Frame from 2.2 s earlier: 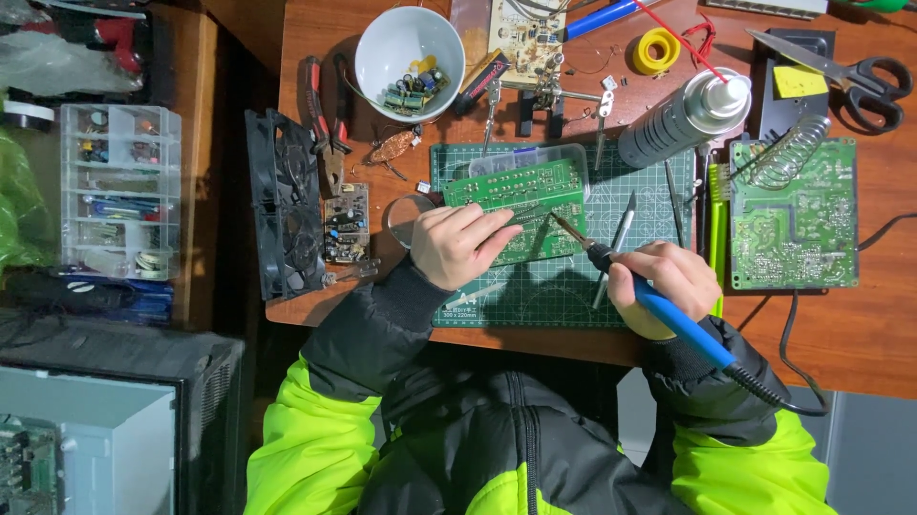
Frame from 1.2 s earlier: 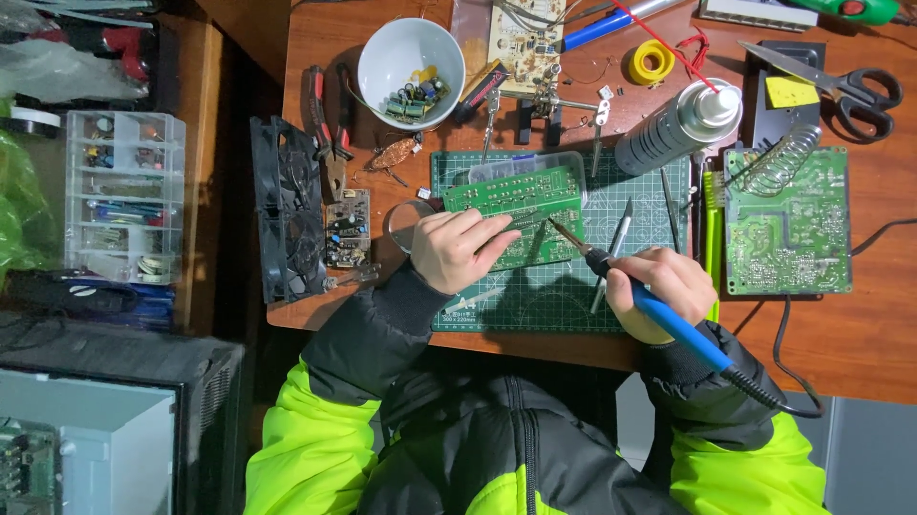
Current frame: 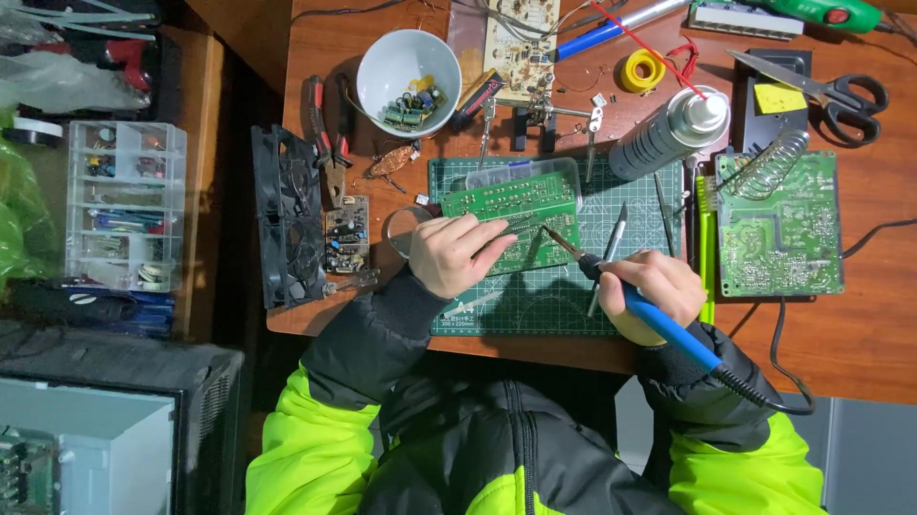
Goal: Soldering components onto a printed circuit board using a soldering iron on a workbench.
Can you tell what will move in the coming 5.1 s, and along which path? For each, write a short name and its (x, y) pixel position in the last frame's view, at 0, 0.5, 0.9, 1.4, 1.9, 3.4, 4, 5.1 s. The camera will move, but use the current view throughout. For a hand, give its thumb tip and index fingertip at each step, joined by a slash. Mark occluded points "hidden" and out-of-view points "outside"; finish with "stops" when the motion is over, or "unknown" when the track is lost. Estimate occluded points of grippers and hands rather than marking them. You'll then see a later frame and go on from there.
blue soldering iron: (639, 305) (638, 303) (642, 304) (643, 304) (673, 318) (692, 328) (688, 325) (700, 311)
black tweezers: (514, 226) (513, 227) (514, 226) (513, 226) (505, 218) (534, 276) (532, 276) hidden
left hand: (512, 236)/(507, 228) (513, 236)/(507, 228) (512, 237)/(507, 229) (510, 234)/(507, 226) (502, 230)/(502, 217) (527, 287)/(530, 279) (523, 287)/(534, 278) (506, 246)/(509, 243)
right hand: (607, 270)/(604, 279) (609, 270)/(603, 278) (613, 271)/(606, 279) (613, 270)/(609, 281) (645, 284)/(632, 283) (661, 328)/(646, 290) (661, 308)/(645, 288) (684, 278)/(656, 263)

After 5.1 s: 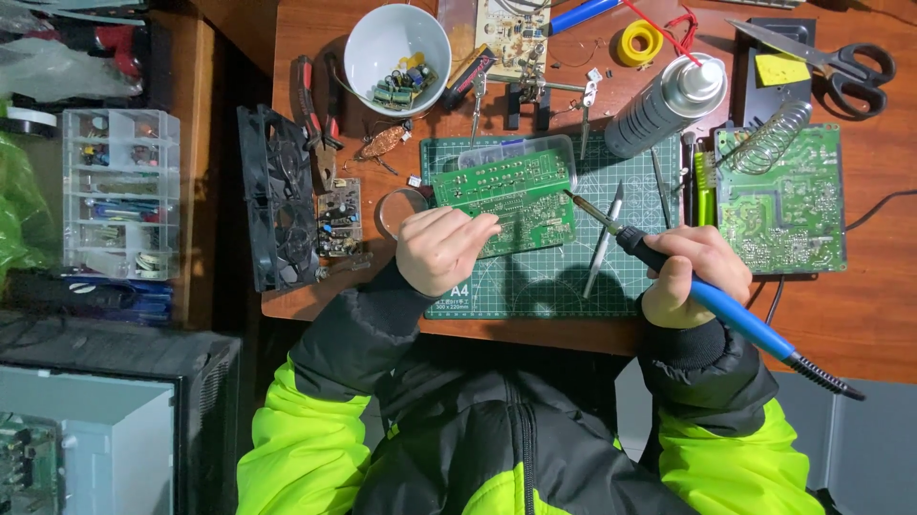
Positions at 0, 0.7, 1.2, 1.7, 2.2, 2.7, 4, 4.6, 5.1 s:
blue soldering iron: (696, 288) (684, 275) (666, 259) (672, 269) (674, 277) (665, 281) (649, 280) stops
right hand: (679, 254)/(651, 240) (654, 237)/(662, 233) (621, 228)/(637, 218) (630, 251)/(678, 246) (642, 233)/(636, 243) (633, 236)/(633, 255) (621, 241)/(615, 251) stops

